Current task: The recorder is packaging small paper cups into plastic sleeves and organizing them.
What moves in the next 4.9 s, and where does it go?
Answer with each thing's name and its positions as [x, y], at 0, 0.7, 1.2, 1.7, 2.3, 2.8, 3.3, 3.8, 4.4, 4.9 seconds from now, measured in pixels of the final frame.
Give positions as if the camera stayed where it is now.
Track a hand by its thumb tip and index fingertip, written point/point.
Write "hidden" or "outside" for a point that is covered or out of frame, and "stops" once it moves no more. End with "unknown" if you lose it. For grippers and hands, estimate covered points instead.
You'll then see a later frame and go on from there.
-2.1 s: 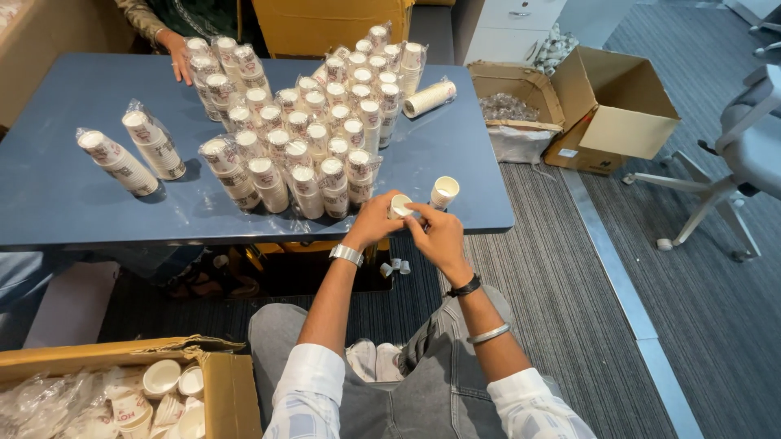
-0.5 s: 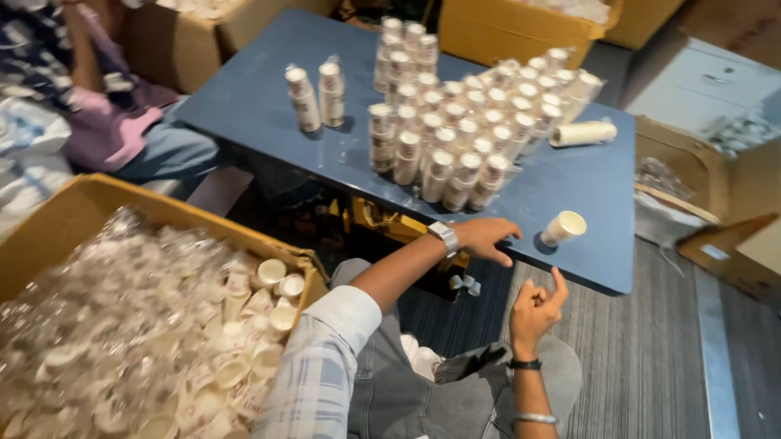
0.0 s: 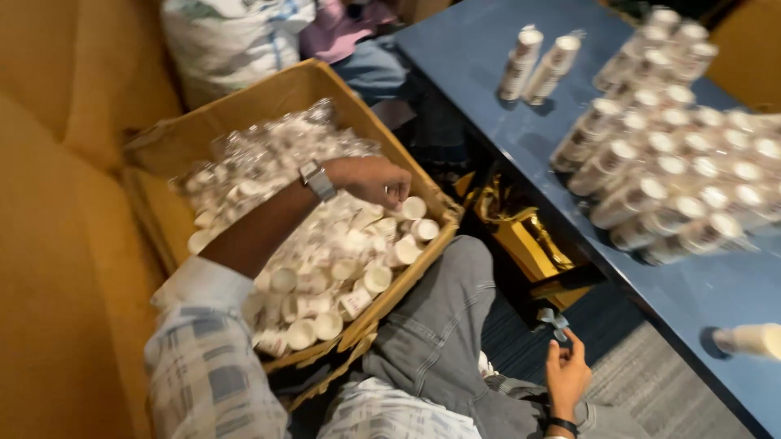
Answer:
small bunch of nested paper cups: hidden hidden [365, 193] [561, 249] [679, 320] [666, 317] [671, 307] [680, 304] [677, 303] [664, 308]
white paper cup: hidden hidden hidden hidden hidden [766, 336] outside outside outside hidden
left hand: [398, 210]/[400, 197] [342, 199]/[333, 183] [360, 203]/[353, 193] [559, 273]/[577, 216] [678, 340]/[687, 337] [688, 321]/[686, 327] [687, 323]/[683, 310] [701, 309]/[694, 313] [703, 307]/[695, 313] [686, 316]/[681, 315]
right hand: [554, 340]/[567, 329] [530, 346]/[538, 334] [527, 348]/[534, 339] [550, 348]/[554, 341] [701, 348]/[711, 339] [765, 353]/[768, 353] outside [705, 327]/[704, 320] outside outside

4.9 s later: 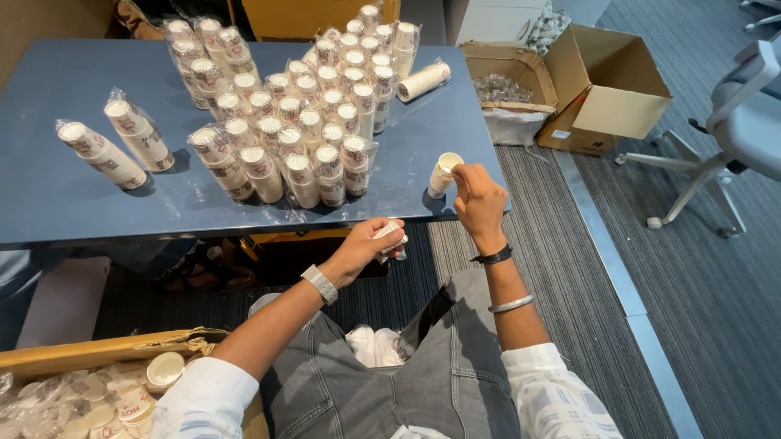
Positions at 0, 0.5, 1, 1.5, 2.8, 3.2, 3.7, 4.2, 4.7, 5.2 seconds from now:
small bunch of nested paper cups: [390, 237] [387, 227] [390, 229] [387, 224] [392, 212] [446, 158] [447, 164] hidden hidden hidden
left hand: [400, 231]/[403, 228] [392, 216]/[402, 216] [395, 219]/[405, 219] [393, 216]/[404, 213] [385, 212]/[391, 206] [390, 218]/[390, 211] [401, 223]/[401, 211] [229, 344]/[225, 349] outside outside
right hand: [457, 174]/[456, 170] [408, 225]/[404, 220] [412, 222]/[410, 222] [402, 229]/[399, 227] [409, 219]/[405, 213] [455, 166]/[452, 157] [440, 182]/[459, 144] [397, 296]/[397, 276] [381, 308]/[378, 291] [383, 306]/[381, 293]

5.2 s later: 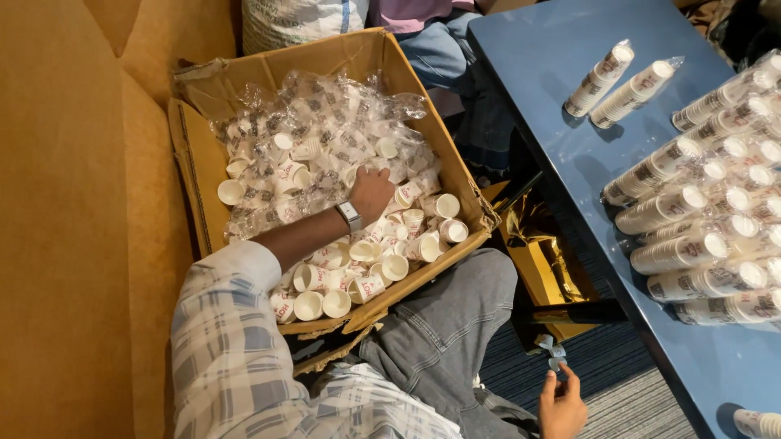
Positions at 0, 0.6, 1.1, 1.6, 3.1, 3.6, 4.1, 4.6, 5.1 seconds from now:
small bunch of nested paper cups: hidden [512, 222] [722, 385] [702, 372] [711, 366] [715, 357] stops
left hand: [377, 196]/[379, 192] [512, 205]/[509, 205] [754, 385]/[753, 380] [731, 387]/[727, 365] [738, 380]/[723, 375] [746, 364]/[730, 366] [745, 364]/[730, 365] [744, 357]/[731, 362] [749, 354]/[738, 356]
right hand: [550, 372]/[562, 364] [567, 377]/[577, 368] [624, 402]/[625, 394] [705, 395]/[710, 390] outside [723, 387]/[719, 375] outside [761, 402]/[769, 391] outside

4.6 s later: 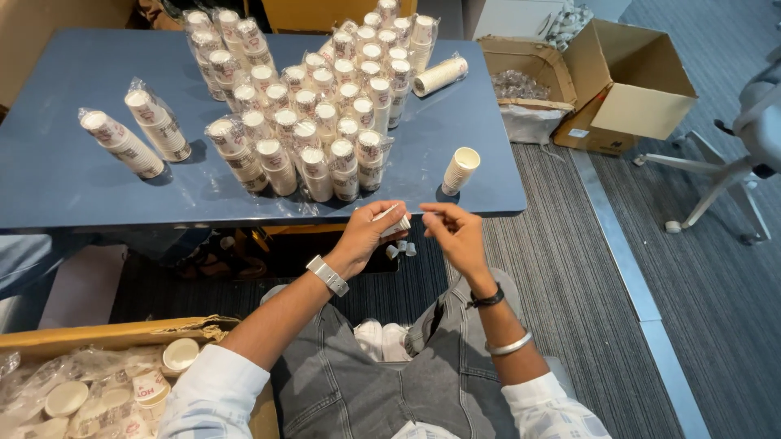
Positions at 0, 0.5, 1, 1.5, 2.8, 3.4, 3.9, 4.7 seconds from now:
small bunch of nested paper cups: [394, 219] [390, 220] [391, 218] [388, 215] [419, 192] [468, 154] [470, 159] hidden
white paper cup: hidden [435, 183] [469, 155] [464, 161] hidden hidden hidden hidden
left hand: [399, 207]/[405, 209] [396, 205]/[401, 204] [396, 205]/[403, 208] [394, 204]/[403, 202] [388, 194]/[402, 199] [388, 198]/[401, 206] [405, 202]/[414, 203] [170, 428]/[144, 420]
right hand: [429, 214]/[425, 203] [449, 190]/[448, 184] [474, 166]/[473, 161] [403, 223]/[397, 218] [430, 204]/[428, 195] [472, 170]/[474, 145] [464, 177]/[488, 141] [394, 311]/[392, 297]

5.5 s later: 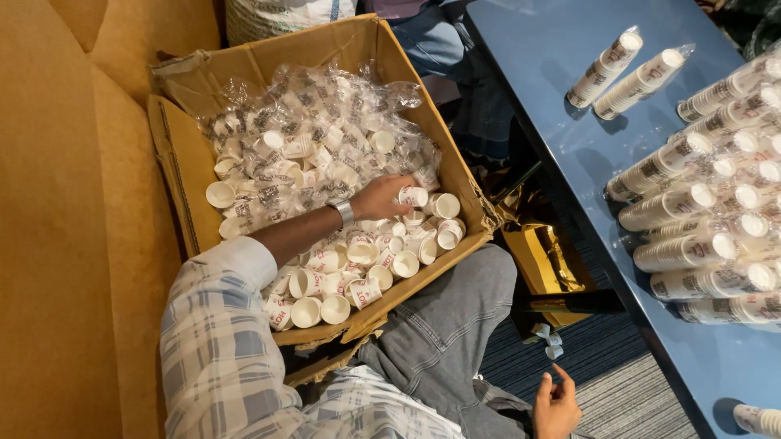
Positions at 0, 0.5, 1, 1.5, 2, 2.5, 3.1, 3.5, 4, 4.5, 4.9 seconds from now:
small bunch of nested paper cups: [412, 196] [556, 206] [645, 391] [654, 356] [658, 356] [670, 357] [665, 362] [664, 361] [688, 370] outside outside
white paper cup: hidden hidden hidden [674, 427] outside outside hidden hidden hidden hidden hidden
left hand: [412, 211]/[415, 189] [559, 222]/[558, 212] [634, 408]/[649, 389] [657, 378]/[666, 354] [657, 376]/[670, 357] [671, 380]/[679, 364] [660, 383]/[678, 363] [658, 381]/[677, 362] [667, 386]/[700, 365] [660, 375]/[675, 355] [667, 381]/[683, 363]
right hand: [547, 373]/[556, 365] [571, 368]/[587, 360] [641, 405]/[685, 400] [669, 425]/[678, 426] outside outside outside outside [715, 392]/[719, 390] outside outside

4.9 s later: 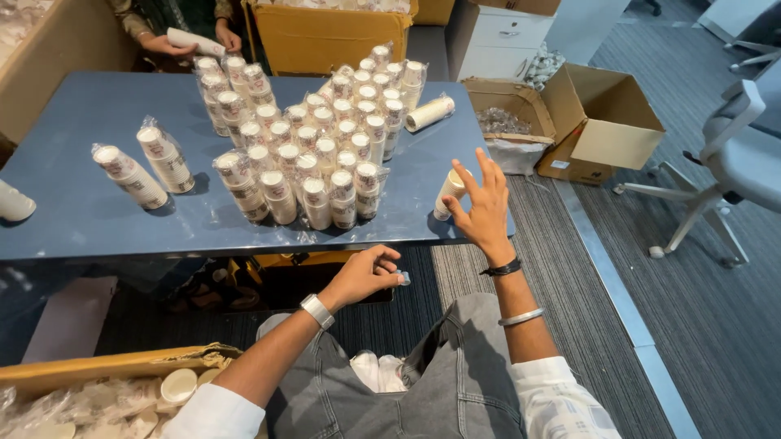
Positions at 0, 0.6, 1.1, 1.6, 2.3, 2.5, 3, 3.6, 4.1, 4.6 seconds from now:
small bunch of nested paper cups: hidden hidden outside [190, 424] [203, 366] [338, 311] [383, 288] [388, 270] stops
white paper cup: hidden hidden hidden hidden hidden hidden hidden hidden [470, 160] [456, 176]
left hand: [401, 280]/[397, 259] [185, 418]/[187, 428] [174, 432]/[179, 436] [192, 436]/[184, 427] [212, 353]/[204, 331] [352, 306]/[349, 270] [383, 254]/[394, 274] [401, 273]/[400, 261] [397, 267]/[395, 261] [394, 265]/[395, 259]
right hand: [440, 197]/[455, 162] [420, 323]/[429, 310] [408, 319]/[411, 312] [417, 315]/[417, 315] [400, 314]/[401, 302] [372, 314]/[380, 272] [392, 290]/[393, 287] [409, 280]/[405, 274] [480, 171]/[480, 161] [424, 237]/[420, 224]

